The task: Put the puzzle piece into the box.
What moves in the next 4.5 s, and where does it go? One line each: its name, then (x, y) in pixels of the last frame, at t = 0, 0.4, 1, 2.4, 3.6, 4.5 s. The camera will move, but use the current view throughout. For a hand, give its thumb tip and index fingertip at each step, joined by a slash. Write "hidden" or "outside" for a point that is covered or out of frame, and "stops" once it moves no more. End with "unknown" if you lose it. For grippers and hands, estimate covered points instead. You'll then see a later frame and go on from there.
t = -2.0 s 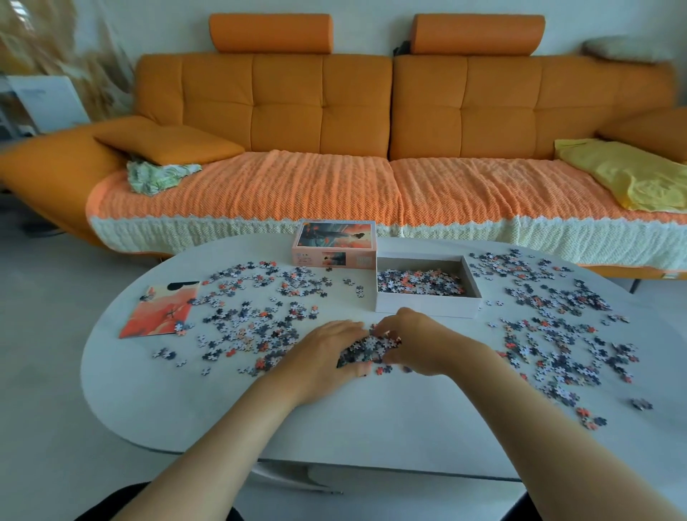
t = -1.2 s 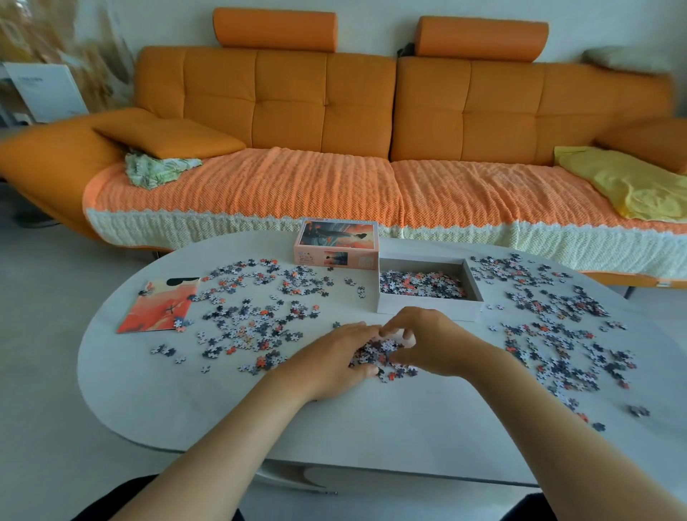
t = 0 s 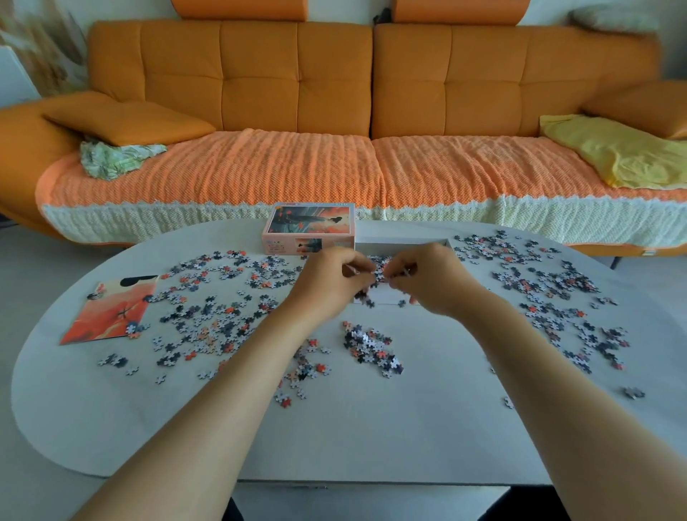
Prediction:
small pile of puzzle pieces: (379, 274) (392, 264) (372, 348) (295, 363) (374, 353) (378, 339)
left hand: (374, 275)/(376, 268) (390, 244)/(393, 242) (366, 282)/(369, 263) (267, 381)/(260, 317) (372, 349)/(362, 297) (368, 337)/(371, 325)
right hand: (392, 279)/(387, 280) (398, 254)/(388, 251) (398, 270)/(379, 266) (286, 379)/(305, 313) (400, 366)/(394, 319) (387, 342)/(385, 324)

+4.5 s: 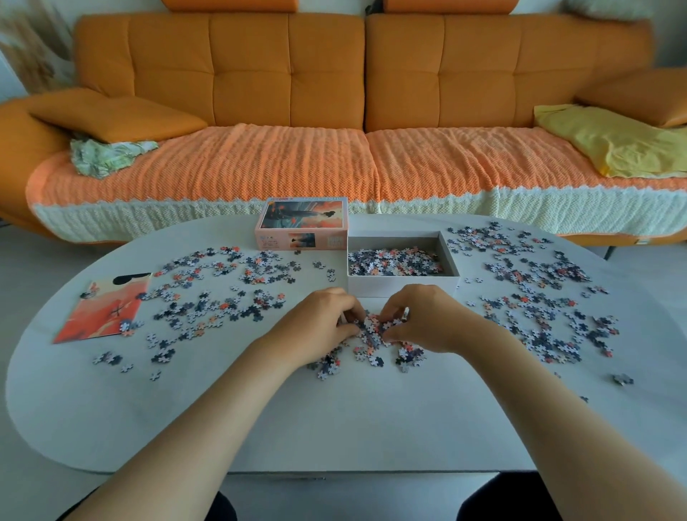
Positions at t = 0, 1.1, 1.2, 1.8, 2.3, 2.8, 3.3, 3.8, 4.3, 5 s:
open white puzzle box: (400, 265) (400, 265) (400, 265) (375, 290) stops
small pile of puzzle pieces: (371, 332) (370, 343) (370, 343) (370, 343) (361, 346) (357, 338) (363, 283) (348, 359) (338, 365) (352, 358)
left hand: (361, 329)/(365, 317) (375, 272)/(372, 266) (373, 282)/(372, 269) (331, 334)/(314, 299) (352, 367)/(347, 318) (350, 347)/(350, 332) (358, 284)/(354, 252) (340, 323)/(335, 304) (331, 366)/(336, 325) (350, 382)/(344, 323)
right hand: (380, 334)/(378, 316) (396, 268)/(386, 269) (396, 280)/(385, 274) (392, 319)/(374, 318) (364, 370)/(376, 322) (371, 343)/(369, 342) (378, 278)/(367, 266) (357, 320)/(339, 315) (358, 355)/(336, 348) (352, 385)/(360, 325)

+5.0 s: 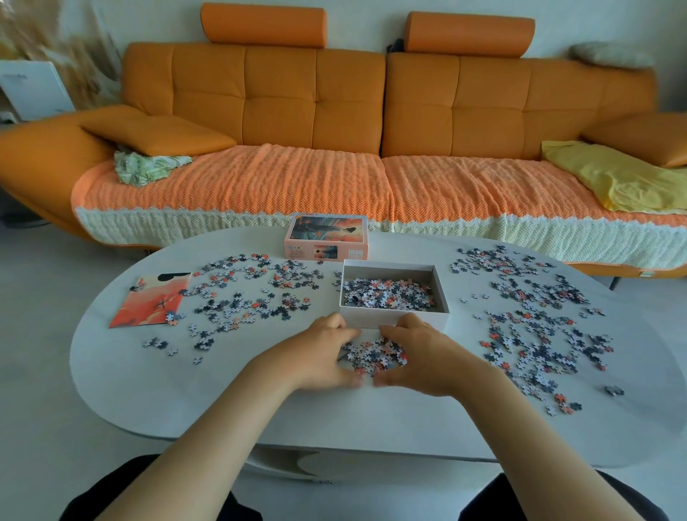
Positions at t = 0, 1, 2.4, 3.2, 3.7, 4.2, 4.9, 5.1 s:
small pile of puzzle pieces: (371, 356) (383, 290) (406, 362) (379, 359) (373, 356) (372, 348) (379, 309) (380, 283)
left hand: (369, 375)/(364, 325) (375, 295)/(375, 287) (416, 379)/(413, 334) (348, 378)/(355, 325) (368, 375)/(365, 319) (373, 359)/(375, 341) (374, 317)/(378, 308) (374, 287)/(380, 277)
right hand: (371, 378)/(378, 328) (400, 286)/(395, 280) (435, 349)/(407, 342) (407, 369)/(403, 347) (377, 375)/(389, 328) (374, 364)/(374, 343) (384, 319)/(383, 317) (389, 289)/(380, 280)

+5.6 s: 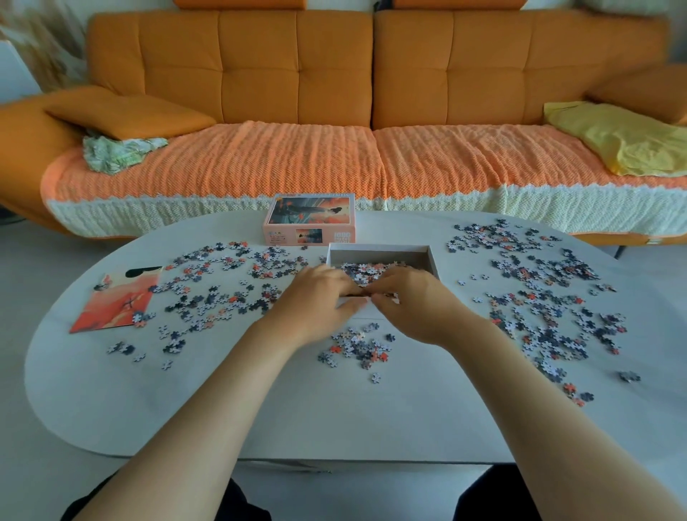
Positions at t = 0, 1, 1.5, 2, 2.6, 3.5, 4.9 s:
small pile of puzzle pieces: (359, 346) (365, 349) (355, 351) (353, 346) (354, 322) (348, 357) (337, 351)
left hand: (368, 297)/(365, 297) (373, 360)/(365, 318) (331, 352)/(346, 323) (360, 362)/(361, 338) (350, 328)/(351, 326) (349, 294)/(354, 267) (343, 363)/(345, 347)
right hand: (374, 293)/(361, 293) (398, 341)/(373, 327) (387, 344)/(364, 328) (354, 360)/(355, 342) (363, 326)/(356, 328) (376, 288)/(362, 283) (345, 357)/(345, 350)

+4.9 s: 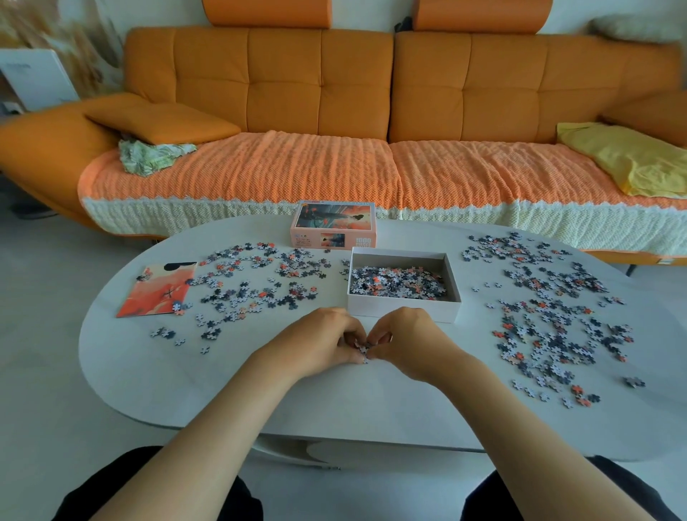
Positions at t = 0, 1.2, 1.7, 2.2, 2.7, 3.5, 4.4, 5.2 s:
small pile of puzzle pieces: (361, 345) (360, 351) (331, 309) (383, 277) hidden hidden hidden hidden
left hand: (367, 356)/(368, 342) (360, 355)/(357, 347) (338, 317)/(338, 315) (381, 279)/(385, 267) (319, 340)/(325, 333) (370, 277)/(368, 266) (266, 307)/(245, 271) (272, 325)/(248, 275)
right hand: (368, 350)/(368, 344) (376, 350)/(372, 348) (370, 353)/(365, 356) (394, 283)/(385, 275) (333, 349)/(329, 342) (391, 284)/(387, 271) (282, 309)/(282, 277) (294, 279)/(310, 256)

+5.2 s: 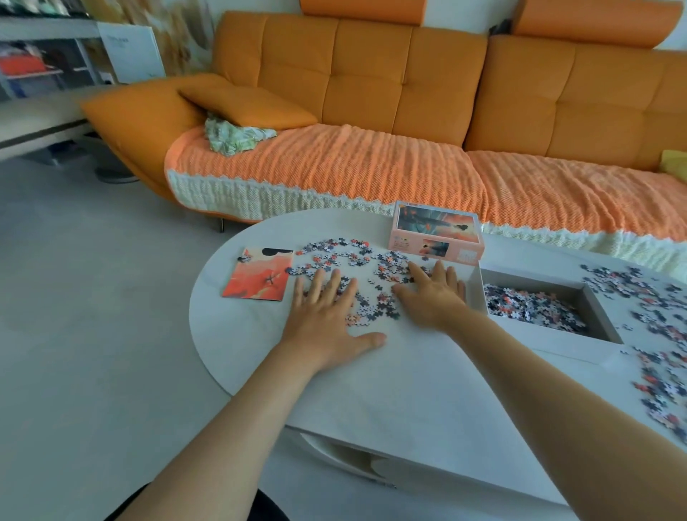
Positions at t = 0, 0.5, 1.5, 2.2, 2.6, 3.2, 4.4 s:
large pile of puzzle pieces: (370, 298) (376, 295) (401, 339) (526, 393) (494, 393) (537, 400) (507, 384)
left hand: (384, 332)/(355, 274) (392, 325)/(372, 269) (427, 385)/(397, 298) (546, 410)/(523, 342) (474, 364)/(438, 312) (544, 360)/(528, 319) (499, 378)/(505, 352)
right hand: (397, 284)/(411, 262) (394, 269)/(406, 256) (410, 344)/(400, 310) (538, 381)/(511, 362) (522, 377)/(496, 355) (575, 336)/(549, 318) (513, 380)/(501, 367)

